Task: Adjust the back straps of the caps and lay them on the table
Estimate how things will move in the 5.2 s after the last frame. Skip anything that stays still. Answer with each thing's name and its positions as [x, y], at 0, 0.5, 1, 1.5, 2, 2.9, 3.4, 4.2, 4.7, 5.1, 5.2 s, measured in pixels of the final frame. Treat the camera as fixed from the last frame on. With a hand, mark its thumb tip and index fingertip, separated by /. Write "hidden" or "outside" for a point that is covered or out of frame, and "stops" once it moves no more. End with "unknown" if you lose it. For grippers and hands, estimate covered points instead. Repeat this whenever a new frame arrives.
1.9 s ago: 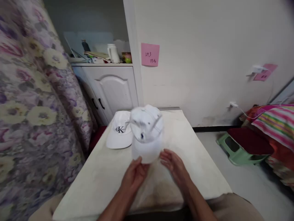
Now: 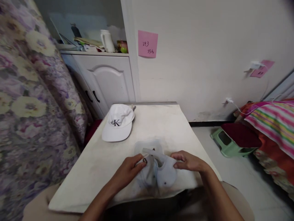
light blue baseball cap: [155, 167] [156, 165] [161, 157] [161, 158] [160, 160] [159, 161] [155, 160] stops
left hand: [147, 162]/[145, 169] [143, 160]/[145, 163] [148, 150]/[149, 154] [156, 149]/[157, 150] [153, 150]/[154, 153] [153, 150]/[154, 153] [146, 152]/[146, 156] [143, 154]/[147, 156] stops
right hand: [175, 169]/[171, 167] [158, 144]/[160, 145] [168, 136]/[166, 138] [162, 152]/[162, 154] [159, 148]/[159, 148] [161, 145]/[161, 150] [159, 148]/[158, 152] [156, 152]/[155, 154] [152, 154]/[151, 158] stops

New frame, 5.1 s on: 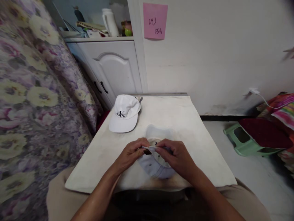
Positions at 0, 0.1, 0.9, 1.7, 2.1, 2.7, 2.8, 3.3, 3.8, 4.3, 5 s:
light blue baseball cap: [158, 156] [157, 156] [158, 157] [158, 157] [157, 158] [159, 158] [160, 158] [161, 158] stops
left hand: [147, 150]/[150, 153] [147, 149]/[149, 153] [148, 151]/[149, 154] [149, 151]/[150, 154] [150, 152]/[150, 155] [153, 153]/[153, 156] [154, 154]/[154, 157] [155, 153]/[155, 156] [156, 150]/[156, 155] [157, 150]/[155, 155] [155, 153]/[153, 154]
right hand: [155, 149]/[154, 153] [155, 149]/[154, 154] [156, 150]/[154, 154] [158, 152]/[157, 155] [156, 153]/[156, 156] [158, 155]/[159, 160] [159, 156]/[160, 162] [159, 153]/[160, 159] [160, 152]/[162, 158] [159, 152]/[163, 158] [159, 149]/[162, 154]

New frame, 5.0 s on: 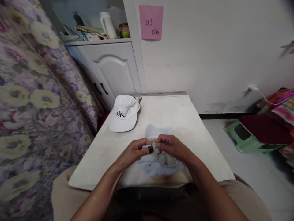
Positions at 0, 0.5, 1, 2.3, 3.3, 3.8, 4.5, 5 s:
left hand: [153, 150]/[151, 151] [153, 150]/[151, 152] [152, 151]/[151, 151] [153, 151]/[151, 155] [150, 149]/[152, 151] [145, 142]/[148, 151] [150, 155]/[148, 156] [151, 157]/[149, 157]
right hand: [156, 146]/[159, 151] [154, 149]/[157, 153] [154, 149]/[157, 153] [156, 151]/[158, 154] [157, 151]/[160, 154] [156, 151]/[159, 154] [157, 154]/[160, 158] [156, 155]/[159, 159]

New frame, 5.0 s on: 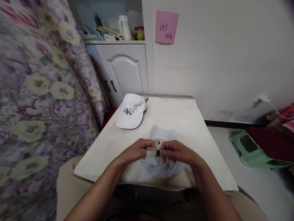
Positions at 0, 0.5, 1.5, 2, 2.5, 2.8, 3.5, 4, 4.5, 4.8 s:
light blue baseball cap: [163, 155] [162, 155] [161, 160] [161, 161] [160, 161] [161, 161] [160, 161] [161, 160] [161, 160] [159, 165]
left hand: [156, 155]/[154, 155] [155, 152]/[154, 154] [160, 153]/[161, 153] [163, 155]/[160, 159] [162, 153]/[160, 157] [156, 148]/[157, 157] [157, 145]/[155, 156] [157, 147]/[155, 154] [159, 157]/[158, 154] [154, 164]/[156, 152]
right hand: [161, 154]/[163, 158] [161, 153]/[164, 156] [167, 156]/[172, 157] [167, 155]/[168, 158] [162, 159]/[165, 159] [163, 157]/[164, 160] [160, 152]/[164, 155] [163, 145]/[167, 156] [162, 151]/[166, 154] [162, 158]/[167, 161]

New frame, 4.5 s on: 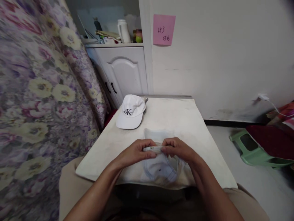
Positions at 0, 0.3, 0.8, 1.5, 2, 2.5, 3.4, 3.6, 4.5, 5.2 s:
light blue baseball cap: [160, 158] [157, 163] [156, 164] [156, 165] stops
left hand: [157, 155]/[157, 153] [152, 162]/[155, 151] [154, 159]/[155, 152] [151, 159]/[156, 149] [152, 156]/[156, 149] [152, 156]/[156, 150] [154, 156]/[157, 150] stops
right hand: [161, 150]/[164, 153] [160, 156]/[166, 159] [154, 158]/[159, 159] [156, 157]/[158, 156] [157, 155]/[159, 151] [158, 155]/[160, 154] [159, 151]/[160, 149] [160, 152]/[160, 150] [158, 153]/[159, 151] [158, 153]/[159, 150]

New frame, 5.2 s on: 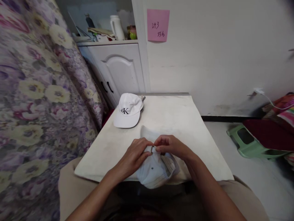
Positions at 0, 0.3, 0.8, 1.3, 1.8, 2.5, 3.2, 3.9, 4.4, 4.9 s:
light blue baseball cap: [156, 161] [155, 162] [153, 162] [152, 163] [151, 164] [157, 170] [167, 159] [163, 147] [161, 144] [158, 146]
left hand: [152, 152]/[154, 147] [151, 154]/[155, 150] [147, 155]/[150, 148] [154, 153]/[155, 157] [153, 158]/[154, 162] [140, 146]/[139, 151] [150, 129]/[156, 127] [152, 121]/[156, 115] unknown
right hand: [155, 150]/[156, 147] [152, 153]/[155, 152] [154, 156]/[156, 154] [153, 156]/[153, 156] [156, 158]/[156, 158] [183, 160]/[179, 156] [185, 136]/[174, 134] [179, 125]/[170, 128] [175, 124]/[166, 126] [171, 128]/[166, 129]

